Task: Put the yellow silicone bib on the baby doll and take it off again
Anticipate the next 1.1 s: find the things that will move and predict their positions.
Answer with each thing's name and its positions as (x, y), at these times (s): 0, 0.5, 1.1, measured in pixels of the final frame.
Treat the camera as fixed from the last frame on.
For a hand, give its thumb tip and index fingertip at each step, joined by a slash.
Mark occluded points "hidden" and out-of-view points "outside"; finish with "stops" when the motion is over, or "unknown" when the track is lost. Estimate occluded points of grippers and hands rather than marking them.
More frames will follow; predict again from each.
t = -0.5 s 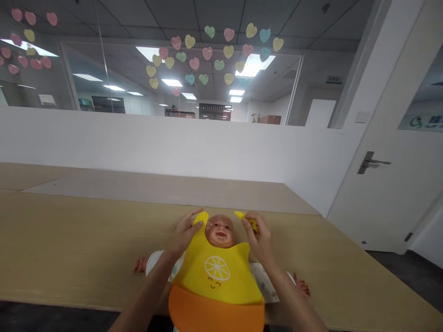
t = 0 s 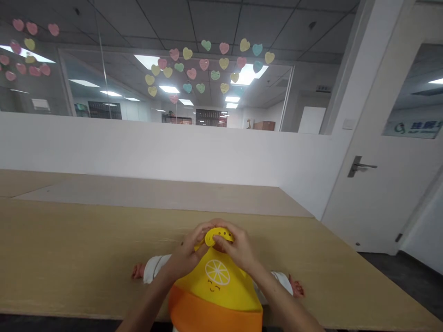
yellow silicone bib with orange pocket: (217, 285) (285, 273) (291, 224)
left hand: (211, 243)/(214, 225) (164, 279)/(163, 290) (168, 289)/(165, 301)
right hand: (215, 237)/(214, 228) (293, 194)/(301, 193) (315, 187)/(321, 186)

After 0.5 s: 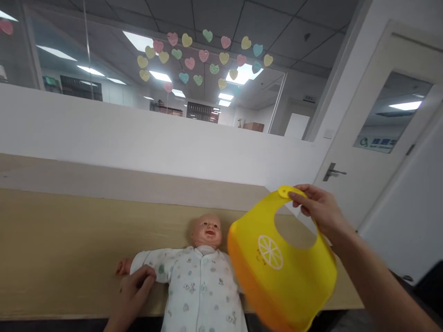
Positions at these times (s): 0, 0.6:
yellow silicone bib with orange pocket: (275, 264) (278, 220)
left hand: (154, 273)/(153, 284) (157, 283)/(155, 295)
right hand: (287, 192)/(292, 192) (302, 187)/(307, 186)

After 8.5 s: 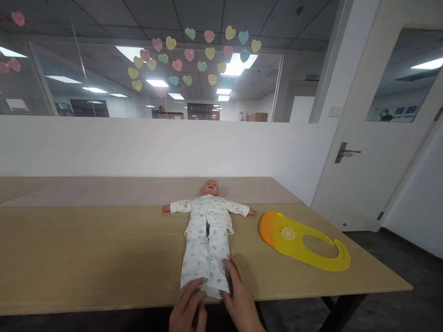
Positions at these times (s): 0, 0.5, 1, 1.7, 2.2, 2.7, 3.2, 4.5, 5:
yellow silicone bib with orange pocket: (292, 237) (292, 237) (292, 237) (292, 237) (292, 237) (292, 237) (292, 237) (291, 230) (269, 253)
left hand: (197, 306)/(207, 297) (200, 312)/(214, 282) (203, 309)/(214, 283) (205, 290)/(208, 272) (207, 291)/(209, 277) (211, 294)/(210, 273) (212, 293)/(210, 275) unknown
right hand: (232, 295)/(223, 260) (232, 296)/(222, 263) (229, 294)/(221, 265) (223, 293)/(220, 266) (232, 295)/(227, 261) (237, 297)/(237, 263) (361, 279)/(360, 271) (307, 227)/(304, 222) unknown

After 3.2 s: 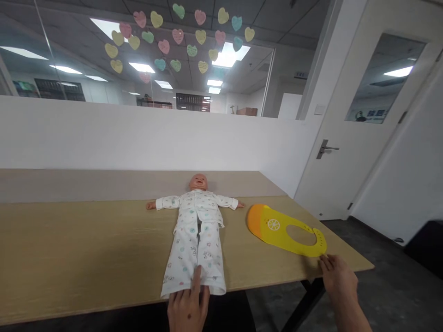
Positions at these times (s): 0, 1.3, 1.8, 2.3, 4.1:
yellow silicone bib with orange pocket: (278, 228) (277, 220) (255, 244) (217, 286) (200, 202)
right hand: (334, 261)/(333, 254) (291, 218)/(289, 213) unknown

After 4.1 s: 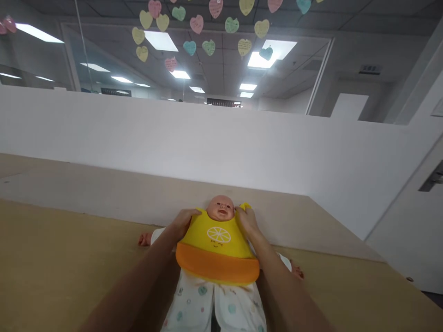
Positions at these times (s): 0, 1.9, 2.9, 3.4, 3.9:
yellow silicone bib with orange pocket: (218, 244) (219, 258) stops
left hand: (202, 216)/(204, 216) (207, 211)/(215, 215) (208, 219)/(214, 214) (208, 217)/(214, 208) (204, 214)/(205, 204)

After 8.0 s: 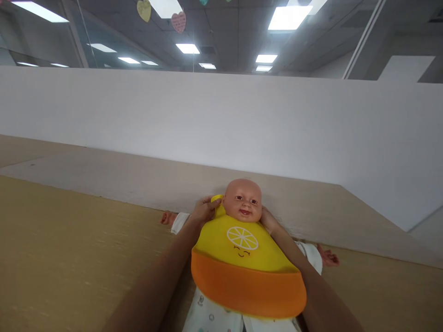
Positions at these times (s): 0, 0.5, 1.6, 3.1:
left hand: (223, 201)/(222, 199) (224, 201)/(227, 202) (224, 201)/(231, 205) (223, 216)/(212, 219)

